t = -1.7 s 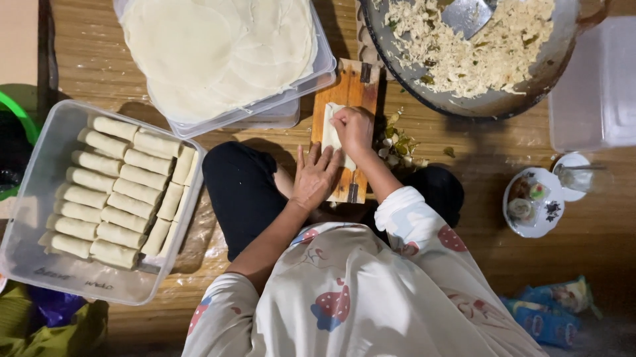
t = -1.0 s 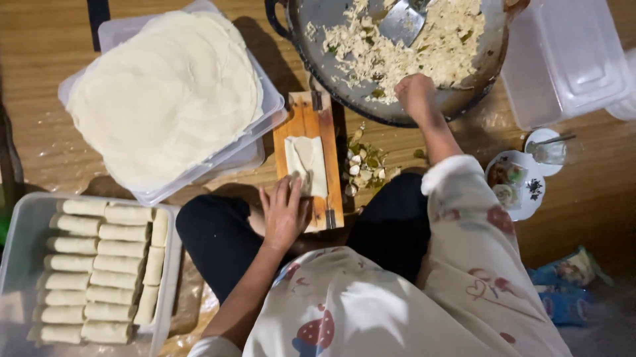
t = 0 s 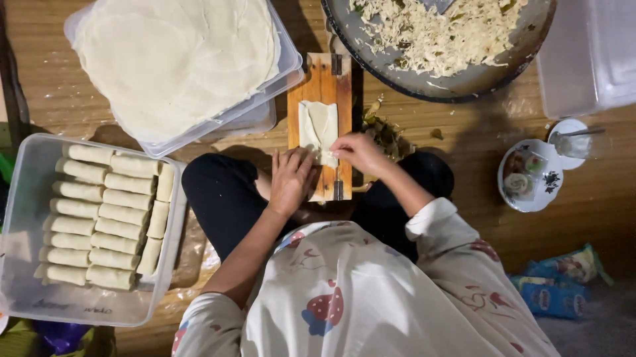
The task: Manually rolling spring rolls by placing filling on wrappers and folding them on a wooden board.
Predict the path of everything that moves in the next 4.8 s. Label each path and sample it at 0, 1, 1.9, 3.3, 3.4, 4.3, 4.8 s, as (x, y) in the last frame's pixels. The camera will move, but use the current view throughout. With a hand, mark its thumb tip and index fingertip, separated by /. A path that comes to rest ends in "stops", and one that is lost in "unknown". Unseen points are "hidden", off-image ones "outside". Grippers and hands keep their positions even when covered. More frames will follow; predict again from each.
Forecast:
spring roll wrapper with filling: (319, 133) (318, 134) (320, 134) (325, 122) (326, 121) (327, 110) (323, 146)
left hand: (316, 171)/(315, 153) (314, 171)/(315, 159) (310, 160)/(314, 148) (320, 135)/(320, 125) (317, 145)/(320, 124) (317, 130)/(316, 100) (310, 137)/(308, 137)
right hand: (336, 155)/(332, 151) (331, 153)/(329, 152) (336, 157)/(332, 153) (335, 131)/(333, 129) (331, 142)/(331, 127) (329, 129)/(330, 106) (331, 135)/(331, 136)

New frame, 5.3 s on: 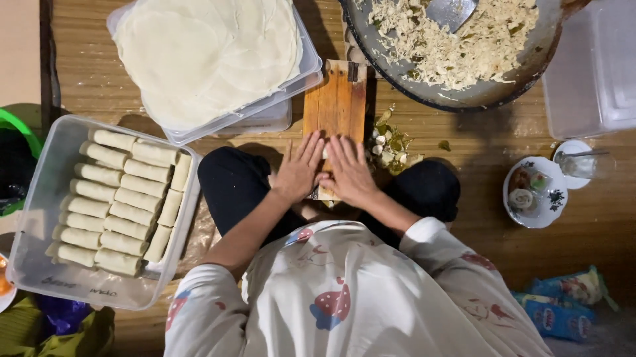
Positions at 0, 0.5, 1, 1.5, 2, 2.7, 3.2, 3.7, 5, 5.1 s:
spring roll wrapper with filling: (326, 153) (324, 151) (322, 164) (322, 171) (319, 172) (165, 241) (112, 243) (157, 184) (152, 187) (152, 187)
left hand: (326, 175)/(321, 141) (321, 157)/(323, 142) (314, 176)/(316, 146) (310, 178)/(316, 161) (310, 180)/(309, 152) (161, 237)/(158, 228) (101, 233)/(93, 233) (168, 183)/(161, 177) (105, 38)/(106, 35) (106, 34)/(109, 31)
right hand: (318, 177)/(329, 143) (329, 158)/(323, 144) (320, 177)/(322, 153) (312, 179)/(319, 159) (322, 188)/(326, 164) (176, 257)/(161, 237) (209, 213)/(200, 189) (230, 204)/(220, 189) (115, 38)/(105, 28) (113, 37)/(98, 15)

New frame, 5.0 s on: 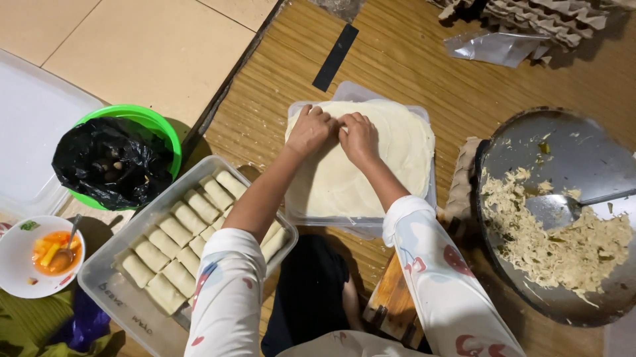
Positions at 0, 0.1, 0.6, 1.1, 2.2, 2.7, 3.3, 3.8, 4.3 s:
thin round spring roll wrapper: hidden hidden hidden hidden (346, 182) (380, 188) (446, 230) (456, 311) (466, 330)
left hand: (330, 128)/(331, 126) (326, 123)/(328, 121) (328, 135)/(332, 127) (331, 144)/(326, 128) (342, 206)/(342, 194) (380, 189)/(383, 181) (428, 231)/(432, 224) (426, 316)/(428, 302) (446, 318)/(443, 311)
right hand: (341, 133)/(339, 125) (341, 132)/(342, 116) (342, 135)/(341, 131) (337, 141)/(341, 138) (366, 172)/(353, 164) (403, 185)/(387, 178) (465, 233)/(460, 216) (479, 329)/(479, 316) (489, 351)/(490, 339)

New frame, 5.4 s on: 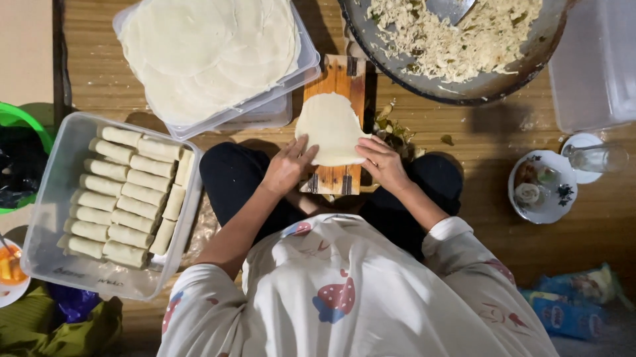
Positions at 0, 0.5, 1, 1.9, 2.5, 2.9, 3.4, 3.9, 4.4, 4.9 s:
pinch of shredded filling: hidden hidden hidden (434, 58) (343, 139) (330, 152) (329, 153) (335, 152) (338, 154) (332, 155)
left hand: (311, 159)/(317, 146) (322, 180)/(319, 145) (325, 173)/(319, 142) (322, 174)/(315, 144) (316, 169)/(307, 154) (325, 163)/(320, 152) (326, 160)/(327, 152) (334, 159)/(332, 153) (322, 155)/(323, 147) (323, 169)/(327, 147)
right hand: (358, 160)/(356, 147) (383, 138)/(379, 131) (430, 64)/(427, 52) (433, 66)/(430, 58) (346, 144)/(338, 134) (330, 160)/(329, 147) (331, 158)/(331, 152) (337, 152)/(337, 149) (472, 74)/(472, 78) (333, 164)/(330, 140)

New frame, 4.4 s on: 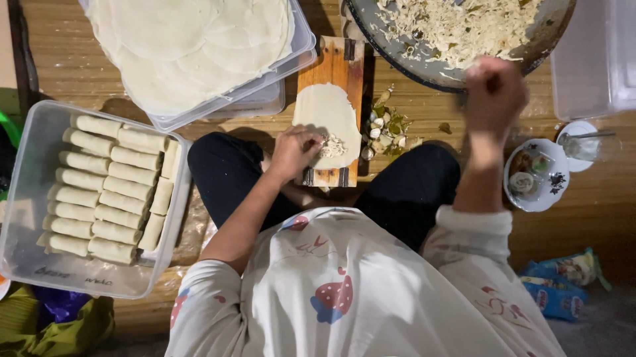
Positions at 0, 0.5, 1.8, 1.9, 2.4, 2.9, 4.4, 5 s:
thin round spring roll wrapper: (327, 125) (323, 123) (328, 119) (328, 118) (327, 118) (327, 115) (314, 113) (320, 119)
left hand: (316, 148)/(317, 141) (317, 162)/(322, 140) (333, 165)/(325, 154) (323, 170)/(321, 147) (315, 140)/(312, 140) (317, 134)/(321, 121) (323, 159)/(331, 130) (336, 167)/(331, 140)
right hand: (478, 64)/(477, 69) (328, 158)/(325, 132) (338, 161)/(337, 157) (339, 157)/(338, 155) (340, 141)/(340, 137) (338, 142)/(339, 136) (328, 175)/(352, 158) (351, 165)/(363, 149)

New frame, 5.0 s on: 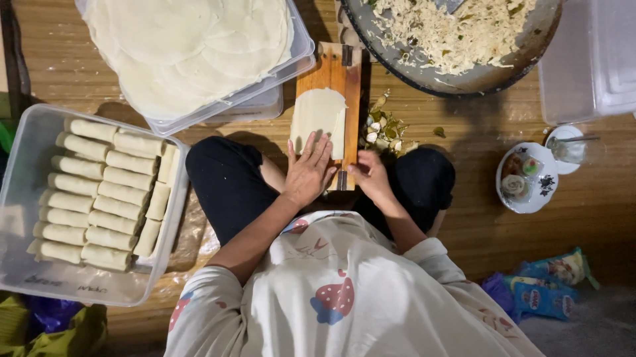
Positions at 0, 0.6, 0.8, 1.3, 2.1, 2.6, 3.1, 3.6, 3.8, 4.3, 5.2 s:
thin round spring roll wrapper: (319, 121) (314, 120) (312, 119) (310, 120) (315, 116) (319, 118) (325, 119) (326, 112) (326, 111) (325, 104) (325, 95)
left hand: (336, 169)/(330, 142) (296, 146)/(290, 145) (294, 143)/(290, 142) (313, 147)/(308, 143) (322, 152)/(313, 142) (328, 150)/(314, 147) (316, 162)/(315, 142) (316, 134)/(318, 129) (318, 138)/(318, 126) (312, 122)/(308, 115) (313, 90)/(313, 79)
right hand: (350, 167)/(362, 151) (299, 150)/(301, 151) (301, 149)/(301, 151) (305, 116)/(311, 98) (309, 120)/(313, 115) (328, 153)/(330, 145) (328, 161)/(329, 147) (337, 133)/(334, 128) (335, 133)/(333, 125) (337, 125)/(336, 113) (337, 93)/(334, 90)

